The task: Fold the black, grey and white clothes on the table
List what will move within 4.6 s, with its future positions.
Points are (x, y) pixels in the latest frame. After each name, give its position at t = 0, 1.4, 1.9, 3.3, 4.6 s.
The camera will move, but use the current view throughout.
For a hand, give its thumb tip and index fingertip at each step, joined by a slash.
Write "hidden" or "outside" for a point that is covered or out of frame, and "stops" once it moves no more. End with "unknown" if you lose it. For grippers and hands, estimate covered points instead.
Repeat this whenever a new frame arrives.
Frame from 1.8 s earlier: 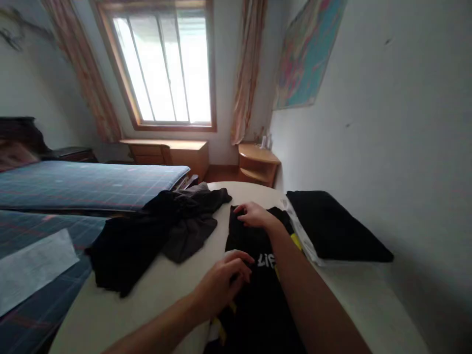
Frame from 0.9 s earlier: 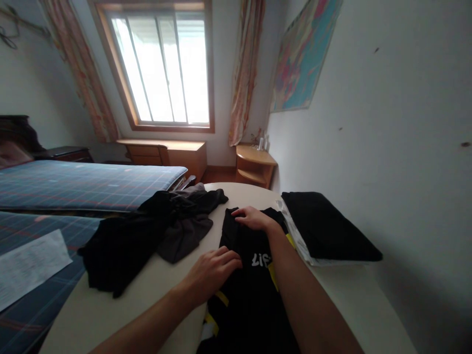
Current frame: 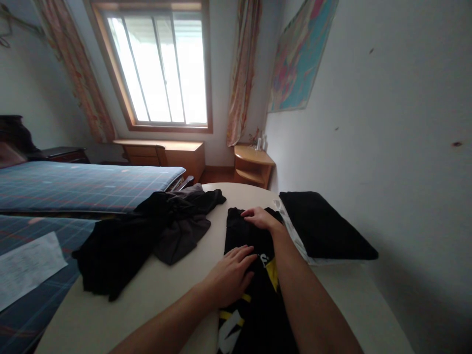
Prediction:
black T-shirt with yellow and white print: (260, 280) (262, 281) (260, 278) (250, 267) (247, 274)
left hand: (251, 275)/(259, 257) (235, 252)/(237, 241) (230, 241)/(229, 230) (235, 325)/(245, 266) (222, 310)/(236, 307)
right hand: (244, 218)/(240, 216) (242, 242)/(241, 231) (240, 232)/(240, 219) (253, 237)/(249, 225) (249, 237)/(243, 235)

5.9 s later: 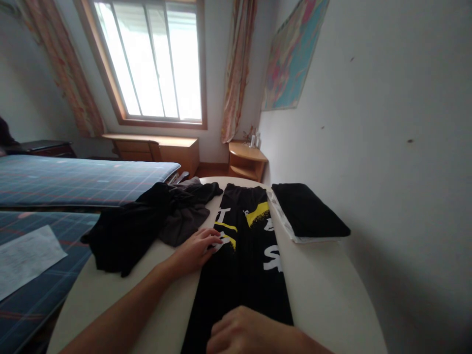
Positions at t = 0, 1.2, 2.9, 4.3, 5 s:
black T-shirt with yellow and white print: (245, 256) (245, 250) (243, 248) (243, 260) (243, 268)
left hand: (214, 250)/(223, 245) (256, 323)/(256, 320) (253, 348)/(252, 346) (227, 260)/(235, 239) (226, 268)/(236, 258)
right hand: outside (252, 215)/(245, 210) (245, 220)/(245, 207) (235, 243)/(237, 226) outside

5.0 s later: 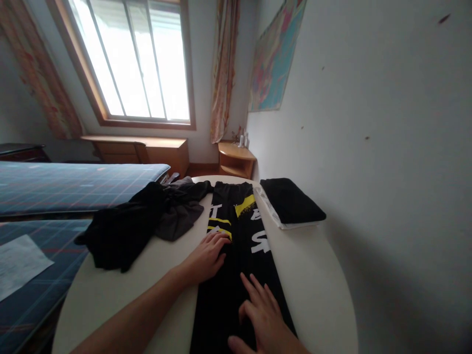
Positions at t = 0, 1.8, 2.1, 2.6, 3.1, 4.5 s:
black T-shirt with yellow and white print: (237, 253) (237, 245) (238, 249) (237, 232) (237, 233) (241, 247)
left hand: (222, 255)/(231, 246) (223, 323)/(229, 316) (224, 328)/(245, 335) (224, 214)/(226, 201) (218, 273)/(225, 268) (216, 236)/(216, 234)
right hand: (233, 344)/(238, 325) (261, 310)/(261, 325) (274, 344)/(269, 347) (255, 210)/(253, 205) (260, 277)/(251, 269) (268, 236)/(265, 233)

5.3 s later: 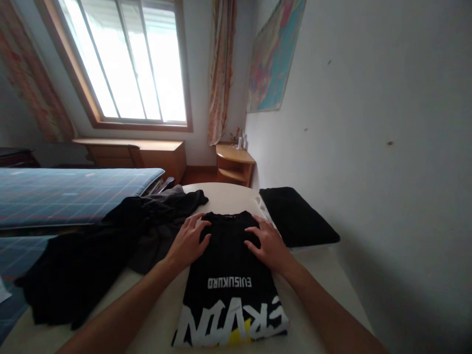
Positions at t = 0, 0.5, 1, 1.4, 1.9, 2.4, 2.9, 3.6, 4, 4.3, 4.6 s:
black T-shirt with yellow and white print: (229, 275) (231, 271) (233, 293) stops
left hand: (209, 235)/(211, 227) (238, 338)/(238, 326) outside (205, 259)/(205, 250) (205, 264)/(205, 252) (204, 259)/(209, 247) (202, 237)/(207, 229) (210, 242)/(215, 229) (212, 242)/(218, 234) (209, 235)/(212, 230) (206, 237)/(207, 230)
right hand: (247, 242)/(245, 231) (248, 246)/(245, 241) (248, 251)/(251, 251) (252, 264)/(255, 255) (257, 274)/(253, 265) (257, 257)/(257, 250) (258, 235)/(255, 223) (256, 264)/(245, 254) (248, 266)/(245, 253) (253, 231)/(252, 225) (253, 235)/(251, 221)

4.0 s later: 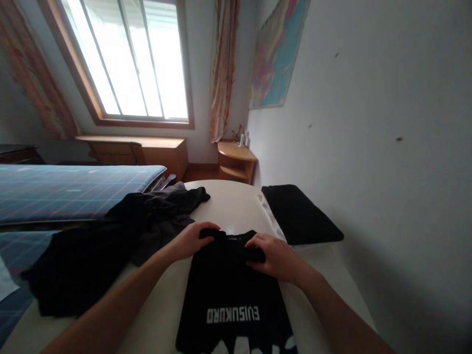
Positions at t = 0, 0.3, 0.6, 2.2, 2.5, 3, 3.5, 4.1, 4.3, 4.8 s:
black T-shirt with yellow and white print: (234, 293) (234, 289) (234, 292) (230, 288) (230, 288) (230, 285) (230, 304) (232, 315) (235, 319) (225, 310)
left hand: (214, 238)/(221, 231) (211, 231)/(215, 227) (208, 234)/(210, 227) (209, 224)/(211, 221) (211, 221)/(210, 220) (209, 212)/(208, 216) (200, 251)/(202, 250) (190, 334)/(197, 342) outside outside/(266, 313)
right hand: (250, 263)/(247, 250) (256, 228)/(254, 223) (255, 232)/(254, 218) (262, 225)/(259, 214) (259, 225)/(258, 213) (259, 214)/(260, 212) (282, 252)/(278, 241) (294, 328)/(274, 314) outside/(269, 330) (284, 340)/(266, 329)

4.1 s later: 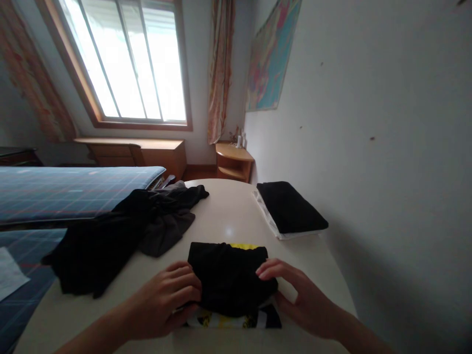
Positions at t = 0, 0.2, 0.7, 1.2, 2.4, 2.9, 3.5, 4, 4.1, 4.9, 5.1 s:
black T-shirt with yellow and white print: (229, 284) (232, 289) (223, 282) (238, 287) (222, 291) (222, 286) (231, 283) (223, 290) (223, 290) (232, 292) (232, 291)
left hand: (194, 300)/(200, 305) (195, 316)/(201, 323) (256, 326)/(257, 283) (236, 259)/(237, 265) (206, 252)/(208, 248) (187, 251)/(199, 248) (189, 251)/(199, 247) (217, 281)/(223, 252) (218, 288)/(224, 254) (221, 303)/(220, 307) (221, 311)/(221, 312)
right hand: (280, 293)/(263, 280) (291, 319)/(259, 294) (271, 303)/(257, 292) (261, 265)/(259, 241) (250, 301)/(245, 288) (232, 322)/(231, 317) (200, 316)/(200, 313) (217, 285)/(219, 254) (219, 291)/(222, 256) (270, 291)/(268, 261) (271, 293)/(264, 270)

